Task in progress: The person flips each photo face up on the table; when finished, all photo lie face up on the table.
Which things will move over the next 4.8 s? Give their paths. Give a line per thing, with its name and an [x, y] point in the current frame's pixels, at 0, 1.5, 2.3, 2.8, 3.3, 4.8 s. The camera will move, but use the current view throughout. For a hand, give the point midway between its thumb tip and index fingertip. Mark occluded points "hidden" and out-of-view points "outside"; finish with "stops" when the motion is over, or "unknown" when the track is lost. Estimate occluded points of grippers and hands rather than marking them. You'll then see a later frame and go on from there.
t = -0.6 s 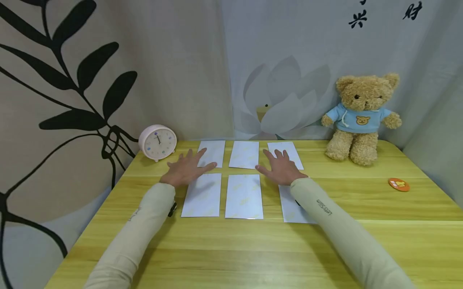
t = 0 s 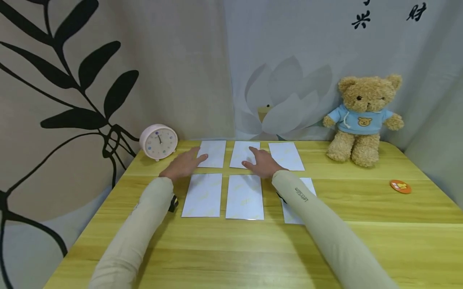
green leaves photo: [212, 153] [211, 151] [214, 146] [214, 145] [218, 145] [207, 156]
left hand: [199, 151] [191, 146] [201, 140] [208, 139] [212, 142] [199, 147]
right hand: [242, 154] [210, 152] [207, 144] [208, 139] [213, 139] [215, 149]

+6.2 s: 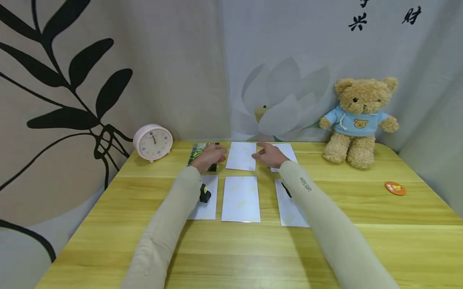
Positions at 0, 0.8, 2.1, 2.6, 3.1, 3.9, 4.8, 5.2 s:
sunflower photo: [242, 156] [241, 152] [244, 151] [248, 150] [251, 151] [244, 159] stops
left hand: [223, 152] [222, 146] [241, 144] [242, 149] [231, 147] [224, 155] [246, 147] [270, 154]
right hand: [250, 149] [239, 154] [240, 139] [253, 143] [262, 150] [254, 153] [263, 153] [286, 157]

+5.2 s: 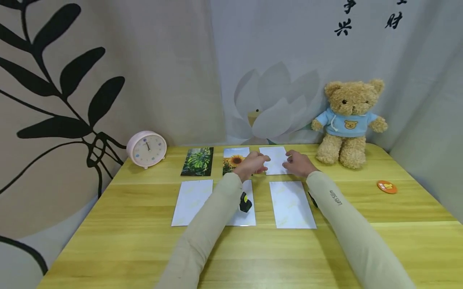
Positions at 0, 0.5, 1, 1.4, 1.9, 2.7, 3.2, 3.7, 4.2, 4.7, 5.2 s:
salad bowl photo: [275, 161] [270, 158] [265, 157] [266, 156] [267, 158] [266, 149] [266, 150] [266, 151] [271, 157] [273, 161] [272, 163]
left hand: [264, 157] [255, 153] [253, 148] [261, 148] [263, 147] [259, 146] [259, 147] [259, 147] [253, 150] [259, 151] [237, 149]
right hand: [279, 159] [271, 160] [263, 154] [262, 148] [267, 145] [269, 140] [269, 141] [272, 143] [284, 146] [287, 148] [284, 153]

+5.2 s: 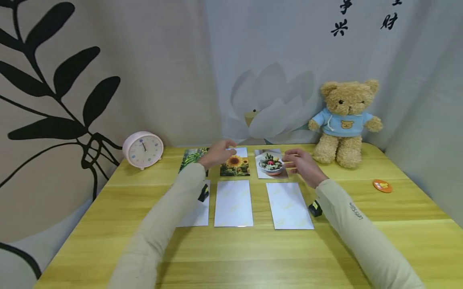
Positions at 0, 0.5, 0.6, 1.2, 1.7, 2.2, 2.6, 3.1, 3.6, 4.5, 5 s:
croissant and coffee photo: [195, 206] [195, 206] [195, 206] [195, 206] [186, 201] [186, 192] [192, 186] [195, 181] [188, 188] [183, 201] [182, 202]
left hand: [234, 149] [189, 176] [184, 180] [173, 191] [165, 188] [179, 180] [188, 181] [188, 185] [176, 190] [172, 200] [174, 199]
right hand: [281, 153] [250, 175] [242, 179] [201, 202] [191, 202] [181, 192] [187, 180] [196, 173] [200, 179] [199, 186] [201, 183]

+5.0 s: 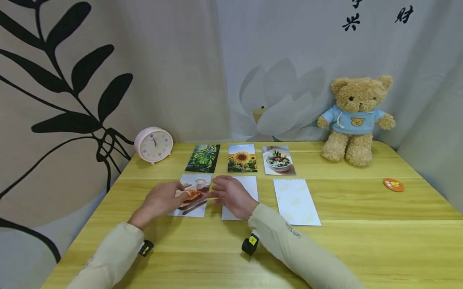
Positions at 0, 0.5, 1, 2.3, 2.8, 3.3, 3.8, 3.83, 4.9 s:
yellow ginkgo leaf photo: [240, 198] [240, 198] [240, 198] [231, 184] [230, 185] [238, 182] [239, 195] stops
left hand: [183, 193] [219, 192] [225, 194] [227, 174] [230, 173] [223, 175] [225, 186] [225, 187] [228, 187]
right hand: [209, 178] [235, 184] [247, 193] [223, 185] [235, 178] [250, 177] [249, 186] [249, 186] [244, 192]

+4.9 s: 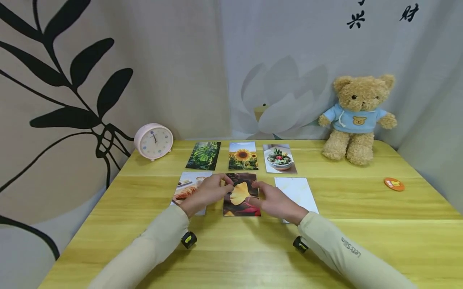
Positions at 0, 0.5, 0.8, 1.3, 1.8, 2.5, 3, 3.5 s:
fruit tart photo: [297, 198] [297, 198] [297, 198] [294, 198] [282, 195] [288, 189] [291, 191] [294, 193]
left hand: [230, 185] [266, 194] [277, 191] [276, 184] [270, 174] [283, 181] [281, 183] [273, 182]
right hand: [245, 191] [272, 201] [297, 200] [291, 204] [275, 187] [283, 176] [298, 175] [300, 180]

